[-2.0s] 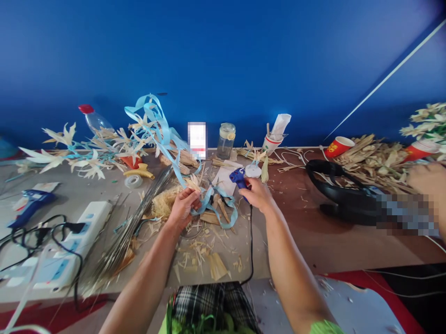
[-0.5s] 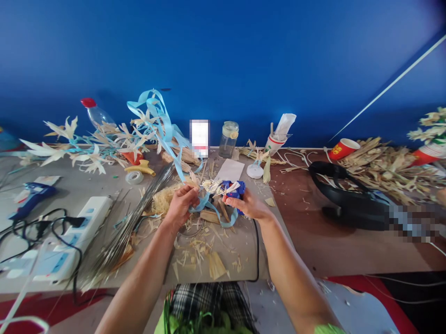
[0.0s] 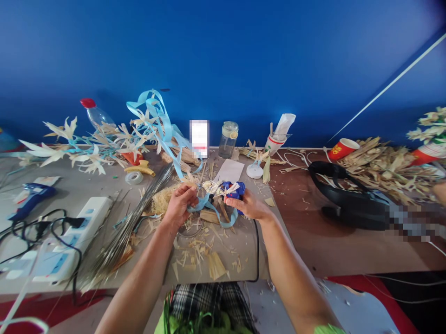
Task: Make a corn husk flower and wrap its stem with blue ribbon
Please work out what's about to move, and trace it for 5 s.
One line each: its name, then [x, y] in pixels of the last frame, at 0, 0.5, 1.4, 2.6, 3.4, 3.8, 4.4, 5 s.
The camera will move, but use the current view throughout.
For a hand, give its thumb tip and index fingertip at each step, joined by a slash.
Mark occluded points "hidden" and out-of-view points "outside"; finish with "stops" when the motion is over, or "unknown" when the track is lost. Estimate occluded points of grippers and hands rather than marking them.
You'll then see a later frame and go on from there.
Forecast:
blue hot glue gun: [235, 189] [235, 189] [235, 190] [235, 190] [236, 189] [239, 188] [239, 188] [246, 184]
corn husk flower on a stem: [213, 187] [211, 187] [211, 187] [211, 187] [211, 187] [216, 185] [216, 186] [222, 175]
right hand: [227, 200]/[227, 202] [224, 200]/[225, 202] [225, 200]/[229, 203] [226, 200]/[229, 203] [225, 200]/[226, 201] [228, 198]/[229, 200] [228, 199]/[229, 200] [235, 190]/[234, 194]

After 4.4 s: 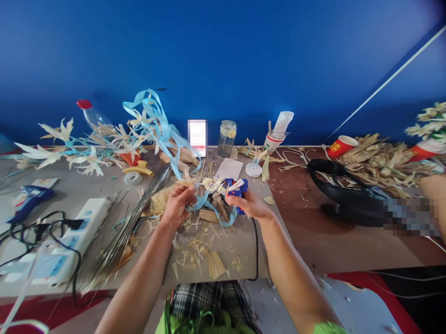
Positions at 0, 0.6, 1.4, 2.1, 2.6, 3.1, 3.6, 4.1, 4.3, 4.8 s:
corn husk flower on a stem: [214, 186] [220, 175] [198, 183] [198, 183] [198, 182] [205, 184] [203, 187] stops
left hand: [195, 188]/[188, 197] [195, 187]/[187, 196] [203, 191]/[197, 200] [201, 190]/[197, 194] [204, 190]/[200, 196] [208, 194]/[205, 195] [211, 193]/[209, 194] [213, 196]/[211, 198] [210, 195]/[208, 199] [214, 197]/[212, 202]
right hand: [226, 198]/[228, 200] [233, 189]/[232, 193] [211, 194]/[207, 186] [206, 206]/[196, 195] [206, 200]/[207, 192] [214, 194]/[212, 198] [215, 194]/[212, 195] [214, 198]/[215, 188] [218, 201]/[214, 184] [212, 193]/[212, 202]

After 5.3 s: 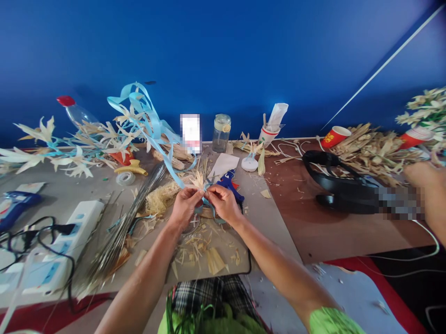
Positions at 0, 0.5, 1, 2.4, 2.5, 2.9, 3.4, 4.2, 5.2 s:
corn husk flower on a stem: [199, 180] [202, 180] [201, 178] [210, 181] [210, 181] [214, 180] [215, 181] [209, 183] [210, 182]
left hand: [205, 190]/[202, 193] [206, 190]/[205, 193] [203, 189]/[205, 192] [212, 193]/[213, 198] [214, 194]/[214, 199] [212, 194]/[207, 201] [215, 196]/[211, 200] stops
right hand: [205, 193]/[207, 198] [209, 191]/[210, 196] [205, 193]/[208, 197] [211, 187]/[210, 191] [210, 190]/[210, 191] [212, 188]/[211, 192] [213, 188]/[212, 191] [215, 187]/[214, 191] [210, 192]/[214, 191]

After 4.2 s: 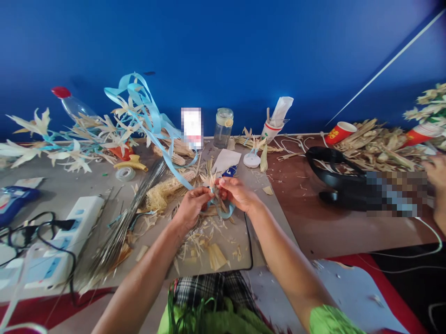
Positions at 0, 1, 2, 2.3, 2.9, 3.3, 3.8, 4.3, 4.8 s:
corn husk flower on a stem: [210, 179] [211, 178] [217, 177] stops

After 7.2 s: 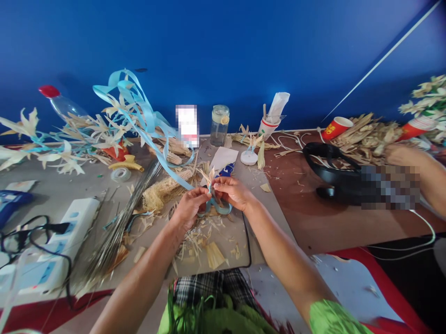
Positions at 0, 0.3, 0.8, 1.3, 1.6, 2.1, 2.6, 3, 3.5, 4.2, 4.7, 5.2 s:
corn husk flower on a stem: [208, 174] [209, 174] [211, 174] [213, 174] [216, 174] [215, 174] [214, 174] [214, 175] [209, 179] [209, 179] [209, 178] [188, 171]
left hand: [214, 194]/[209, 197] [214, 194]/[209, 197] [213, 193]/[209, 196] [213, 192]/[209, 197] [214, 197]/[211, 197] [211, 194]/[209, 195] [216, 197]/[215, 199] [215, 198]/[213, 201] [218, 197]/[213, 198] [219, 198]/[215, 201] [218, 198]/[216, 201] [202, 185]/[198, 188]
right hand: [212, 187]/[210, 186] [209, 190]/[209, 191] [212, 188]/[213, 190] [214, 188]/[214, 190] [217, 187]/[216, 190] [218, 187]/[218, 191] [216, 189]/[217, 192] [216, 189]/[217, 192] [213, 192]/[214, 194] [210, 194]/[215, 195] [207, 193]/[214, 193] [216, 181]/[212, 180]

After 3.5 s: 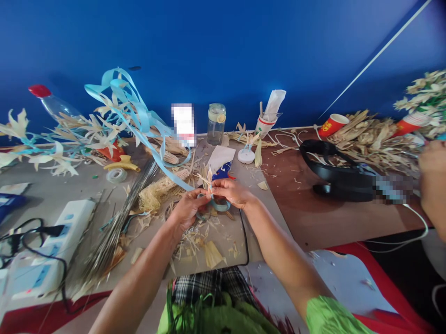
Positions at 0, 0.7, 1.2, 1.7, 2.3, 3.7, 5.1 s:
corn husk flower on a stem: [206, 178] [206, 179] [206, 178] [185, 171] [191, 173] [191, 175] [186, 176]
left hand: [215, 196]/[210, 197] [217, 197]/[212, 200] [215, 198]/[213, 200] [199, 184]/[194, 187] [204, 188]/[199, 190] [202, 185]/[200, 191] [197, 183]/[193, 190]
right hand: [210, 191]/[211, 194] [207, 193]/[212, 194] [204, 192]/[212, 192] [212, 180]/[209, 179] [204, 189]/[205, 193] [202, 191]/[204, 194] [230, 175]/[231, 175]

